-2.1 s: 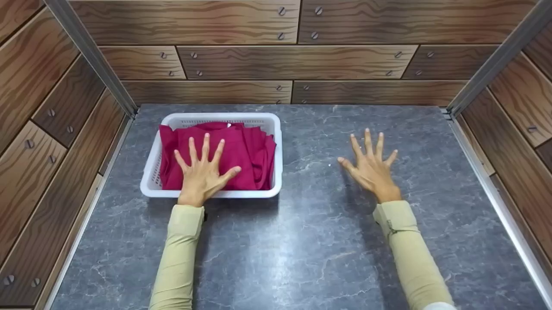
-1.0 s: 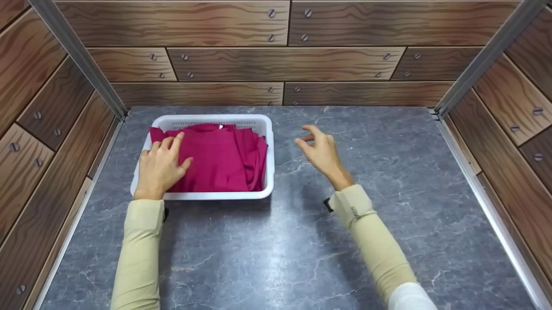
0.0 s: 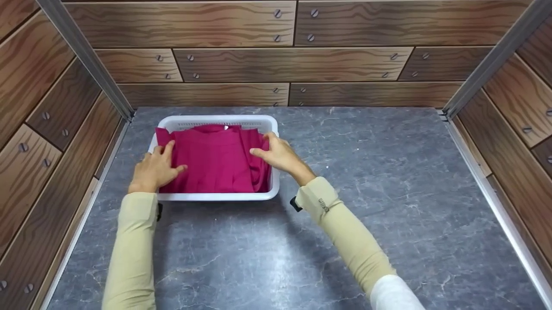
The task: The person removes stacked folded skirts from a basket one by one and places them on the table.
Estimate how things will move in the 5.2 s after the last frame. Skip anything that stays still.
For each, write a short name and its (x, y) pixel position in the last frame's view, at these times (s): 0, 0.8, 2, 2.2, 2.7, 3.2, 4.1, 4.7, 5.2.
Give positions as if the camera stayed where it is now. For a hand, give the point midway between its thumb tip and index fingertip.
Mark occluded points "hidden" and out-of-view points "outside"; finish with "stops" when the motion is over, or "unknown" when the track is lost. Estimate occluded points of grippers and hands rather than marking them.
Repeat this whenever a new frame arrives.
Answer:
left hand: (191, 158) (186, 154) (191, 162) (192, 161) (194, 156) (202, 161) (204, 167) (202, 164) (200, 159)
right hand: (266, 149) (260, 153) (248, 170) (249, 163) (250, 167) (244, 155) (240, 169) (245, 164) (244, 158)

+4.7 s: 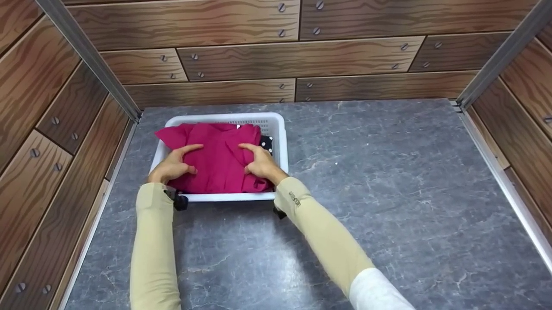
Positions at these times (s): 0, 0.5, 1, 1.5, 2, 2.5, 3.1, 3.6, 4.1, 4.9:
magenta folded skirt: (216, 158) (215, 156) (217, 154) (221, 145) (243, 133) (272, 131) (304, 134) (328, 137) (339, 144) (346, 147)
left hand: (210, 164) (208, 159) (204, 152) (206, 144) (223, 134) (251, 134) (281, 136) (304, 139) (321, 146) (316, 146)
right hand: (252, 162) (252, 157) (251, 153) (257, 142) (280, 131) (309, 131) (338, 135) (361, 138) (370, 143) (399, 131)

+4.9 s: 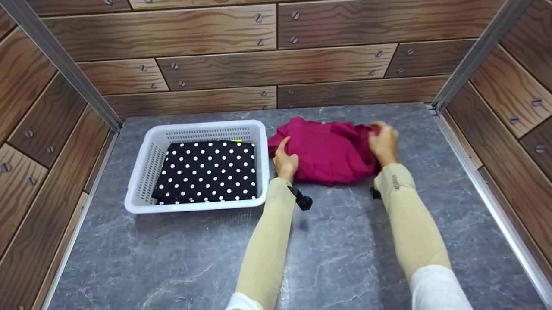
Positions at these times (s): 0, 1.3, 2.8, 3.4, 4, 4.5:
left hand: (298, 152) (304, 134) (244, 139) (214, 146) (196, 151) (195, 154)
right hand: (377, 135) (340, 137) (275, 141) (266, 143) (256, 150) (243, 161)

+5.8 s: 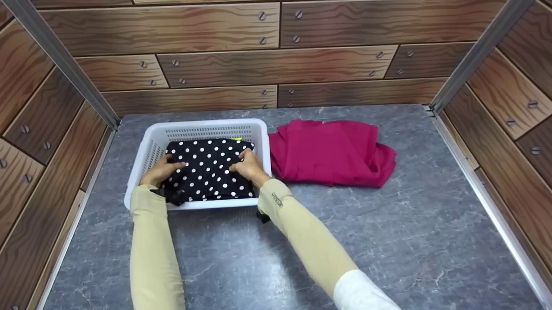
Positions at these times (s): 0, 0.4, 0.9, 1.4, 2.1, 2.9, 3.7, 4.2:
left hand: (190, 163) (188, 164) (190, 165) (192, 166) (189, 166) (192, 163) (196, 170) (203, 169)
right hand: (244, 167) (244, 169) (243, 169) (243, 173) (242, 172) (244, 157) stops

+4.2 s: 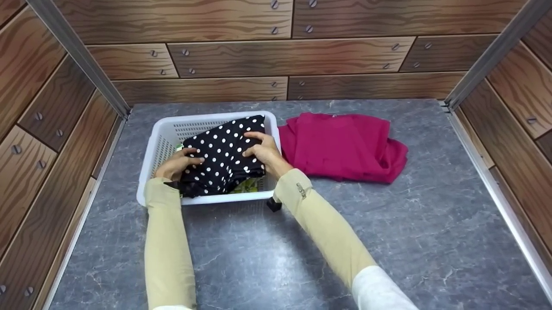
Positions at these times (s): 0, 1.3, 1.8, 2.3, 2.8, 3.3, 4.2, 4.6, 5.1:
black polka-dot folded skirt: (223, 155) (227, 142) (239, 140) (259, 141) (278, 147) (296, 154) (336, 172) (347, 187) (350, 207)
left hand: (212, 161) (210, 146) (218, 141) (236, 141) (252, 146) (269, 152) (310, 168) (320, 182) (325, 200)
right hand: (253, 150) (265, 141) (280, 138) (300, 140) (318, 146) (335, 154) (374, 175) (382, 189) (384, 208)

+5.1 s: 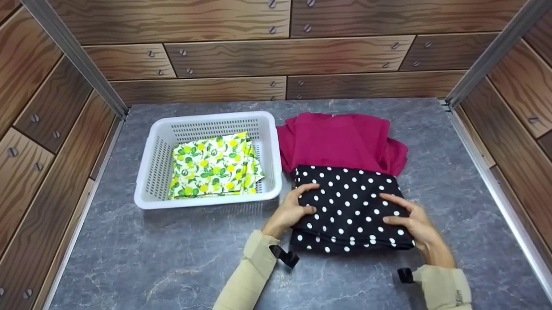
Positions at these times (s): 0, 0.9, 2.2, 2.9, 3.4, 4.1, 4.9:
magenta folded skirt: (341, 146) (336, 133) (332, 121) stops
black polka-dot folded skirt: (349, 208) (343, 191) (340, 178) stops
left hand: (324, 201) (320, 187) (317, 177) (313, 177) (335, 164) (281, 145) (240, 143)
right hand: (384, 209) (376, 190) (375, 180) (385, 183) (372, 151) (324, 140) (283, 140)

